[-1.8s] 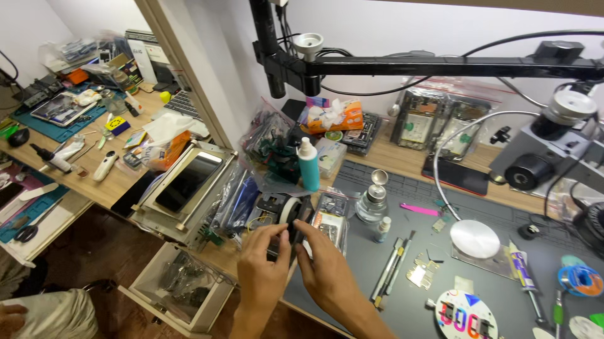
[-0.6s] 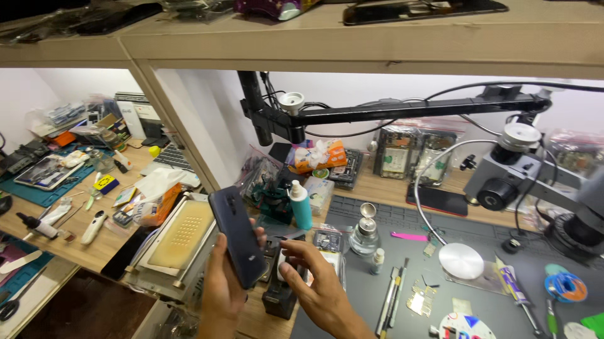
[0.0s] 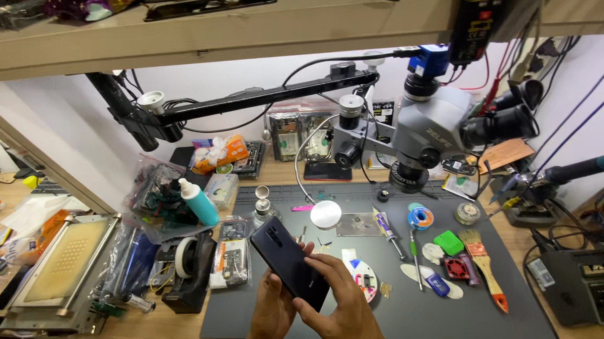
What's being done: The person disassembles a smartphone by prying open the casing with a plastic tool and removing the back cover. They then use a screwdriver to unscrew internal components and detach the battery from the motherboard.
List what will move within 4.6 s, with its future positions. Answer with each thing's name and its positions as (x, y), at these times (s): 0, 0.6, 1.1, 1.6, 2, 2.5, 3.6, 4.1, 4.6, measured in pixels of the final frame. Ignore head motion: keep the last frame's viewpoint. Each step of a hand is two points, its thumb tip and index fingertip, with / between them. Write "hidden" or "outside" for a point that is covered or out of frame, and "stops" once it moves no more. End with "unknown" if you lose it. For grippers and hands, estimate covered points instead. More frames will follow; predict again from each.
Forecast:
dark smartphone body: (289, 265) (372, 280) (390, 263) (368, 265) (352, 261) (343, 268) (348, 278) stops
left hand: (273, 275)/(295, 243) (364, 287)/(350, 245) (386, 259)/(373, 237) (343, 249)/(384, 251) (324, 245)/(368, 253) (316, 251)/(361, 261) (327, 260)/(347, 260) (326, 261)/(363, 259) (326, 261)/(365, 261)
right hand: (298, 300)/(305, 258) (386, 312)/(378, 278) (407, 285)/(390, 265) (391, 280)/(369, 264) (433, 263)/(425, 254) (439, 274)/(441, 263) (378, 260)/(377, 271) (401, 247)/(392, 280) (392, 254)/(383, 280)

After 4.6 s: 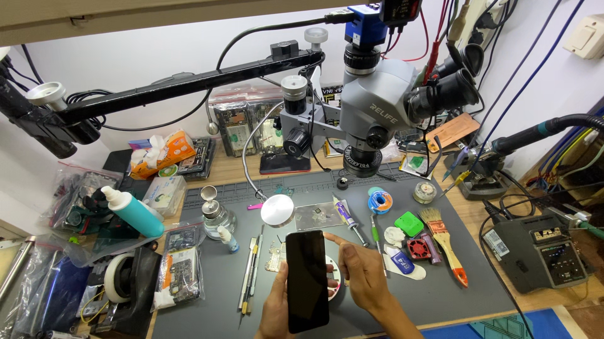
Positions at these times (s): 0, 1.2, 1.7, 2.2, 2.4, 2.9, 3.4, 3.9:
dark smartphone body: (307, 281) (306, 280) (307, 283) (305, 282) (304, 280) (304, 266) (280, 276) (246, 279)
left hand: (283, 262)/(325, 256) (288, 265)/(326, 265) (288, 267)/(327, 269) (291, 266)/(323, 269) (293, 265)/(319, 268) (314, 276)/(304, 249) (255, 284)/(287, 250) (211, 288)/(248, 245)
right hand: (348, 247)/(342, 276) (348, 232)/(345, 248) (319, 242)/(316, 238) (321, 235)/(315, 240) (316, 241)/(313, 250) (317, 261)/(312, 229) (315, 284)/(318, 277) (395, 256)/(397, 249)

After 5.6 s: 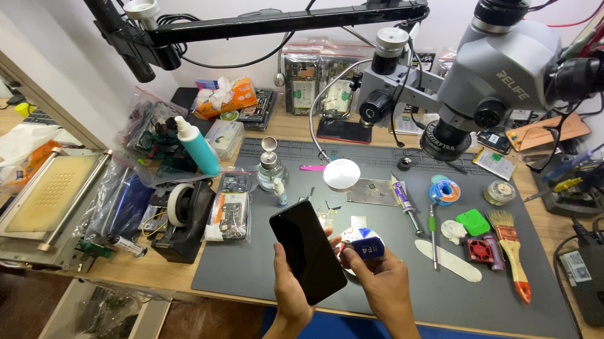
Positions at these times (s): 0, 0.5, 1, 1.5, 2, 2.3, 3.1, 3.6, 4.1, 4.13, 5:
dark smartphone body: (308, 251) (309, 254) (309, 254) (315, 257) (316, 262) (313, 259) (315, 256) (324, 258) (328, 262) (330, 263) (315, 260)
blue RF4 pry tool: (367, 249) (363, 247) (364, 246) (368, 241) (370, 244) (369, 251) (371, 252) (377, 243) (378, 239) (378, 240) (442, 232)
left hand: (276, 243)/(326, 229) (278, 246)/(325, 228) (278, 242)/(325, 227) (287, 242)/(332, 232) (281, 239)/(335, 238) (277, 242)/(326, 233) (280, 240)/(323, 226) (287, 240)/(335, 228) (289, 235)/(350, 235) (289, 235)/(350, 235) (292, 264)/(288, 266)
right hand: (347, 253)/(349, 243) (342, 252)/(343, 242) (344, 251)/(343, 244) (348, 245)/(346, 238) (349, 245)/(348, 237) (346, 254)/(350, 248) (349, 255)/(350, 250) (352, 245)/(352, 240) (353, 241)/(351, 236) (353, 242)/(351, 237) (349, 267)/(358, 226)

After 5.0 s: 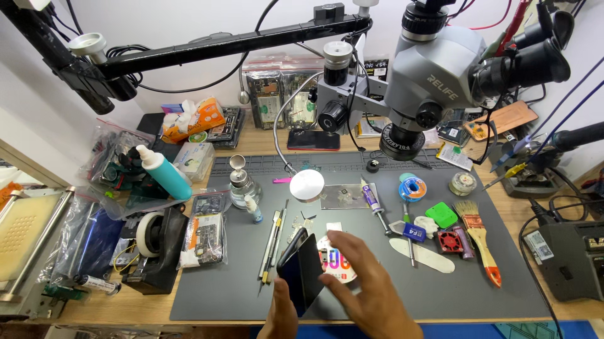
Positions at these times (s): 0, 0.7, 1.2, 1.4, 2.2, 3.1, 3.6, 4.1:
dark smartphone body: (299, 273) (296, 261) (291, 265) (285, 265) (294, 266) (327, 265) (318, 254) (320, 247)
phone display panel: hidden (306, 271) (323, 266) (329, 265) (407, 252) (394, 232) (389, 230) (379, 235)
left hand: (275, 280)/(274, 282) (281, 266)/(286, 243) (272, 269)/(317, 260) (261, 276)/(306, 252) (253, 250)/(306, 238) (317, 252)/(340, 246) (323, 258)/(325, 235) (317, 250)/(308, 224)
right hand: (324, 278)/(328, 236) (294, 287)/(298, 256) (317, 280)/(335, 230) (326, 280)/(348, 231) (449, 258)/(434, 220) (399, 227)/(400, 216) (393, 224)/(391, 215) (394, 228)/(399, 217)

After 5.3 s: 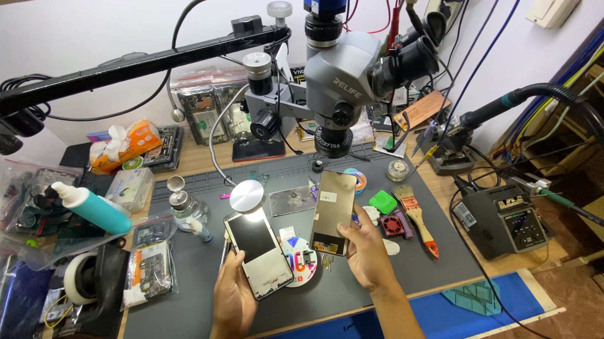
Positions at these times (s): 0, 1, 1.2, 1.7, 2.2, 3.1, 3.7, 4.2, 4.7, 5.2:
dark smartphone body: (260, 252) (266, 252) (263, 252) (266, 250) (248, 263) (248, 263) (247, 268) (246, 264) (245, 264) (256, 259)
phone display panel: (333, 213) (339, 216) (323, 231) (355, 242) (386, 252) (372, 272) (374, 260) (383, 236) (389, 232) (395, 236)
small red fan: (393, 225) (393, 225) (393, 225) (393, 225) (393, 225) (393, 225) (393, 225) (401, 213) (407, 205) (407, 205)
small green box: (382, 202) (382, 202) (382, 202) (382, 202) (382, 202) (382, 202) (382, 202) (385, 195) (391, 187) (391, 187)
wooden paintbrush with orange tip: (416, 218) (416, 218) (416, 218) (416, 218) (416, 218) (416, 218) (416, 218) (429, 217) (442, 215) (442, 215)
small purple cylinder: (406, 224) (406, 224) (406, 224) (406, 224) (406, 224) (406, 224) (406, 224) (413, 215) (420, 208) (420, 208)
left hand: (241, 254)/(244, 245) (233, 251)/(258, 231) (229, 250)/(255, 232) (232, 246)/(259, 230) (234, 250)/(267, 230) (232, 244)/(281, 230) (228, 243)/(267, 236) (224, 248)/(267, 231) (218, 250)/(263, 231) (241, 242)/(254, 255)
right hand: (341, 225)/(345, 199) (344, 233)/(347, 208) (333, 241)/(331, 218) (366, 243)/(360, 233) (395, 245)/(395, 231) (368, 288)/(385, 261) (370, 276)/(387, 254) (373, 244)/(391, 238) (375, 242)/(397, 226) (312, 207)/(325, 201)

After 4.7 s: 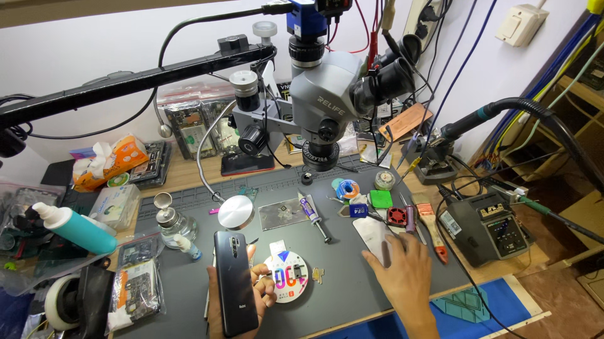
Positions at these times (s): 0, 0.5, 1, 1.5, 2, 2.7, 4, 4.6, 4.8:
dark smartphone body: (236, 282) (247, 277) (237, 277) (215, 272) (210, 273) (207, 273) (224, 274) (237, 275) (236, 275)
round white board holder with colorful lettering: (285, 276) (285, 276) (285, 276) (285, 276) (282, 277) (303, 253) (278, 237) stops
purple flux syringe: (311, 213) (307, 210) (306, 198) (308, 205) (309, 213) stops
small tan scrap: (318, 276) (318, 276) (318, 276) (318, 276) hidden hidden (328, 262) (344, 242) (344, 242)
left hand: (208, 269)/(254, 247) (232, 261)/(245, 273) (220, 269)/(222, 247) (188, 270)/(191, 252) (183, 271)/(190, 247) (177, 273)/(185, 248) (197, 270)/(203, 246) (212, 266)/(214, 247) (210, 266)/(211, 251)
right hand: (366, 255)/(388, 238) (303, 222)/(316, 214) (299, 226)/(304, 199) (291, 215)/(293, 195) (276, 309)/(278, 249) (298, 279)/(304, 227) (330, 264)/(330, 258) (354, 241)/(356, 232) (311, 295)/(308, 271)

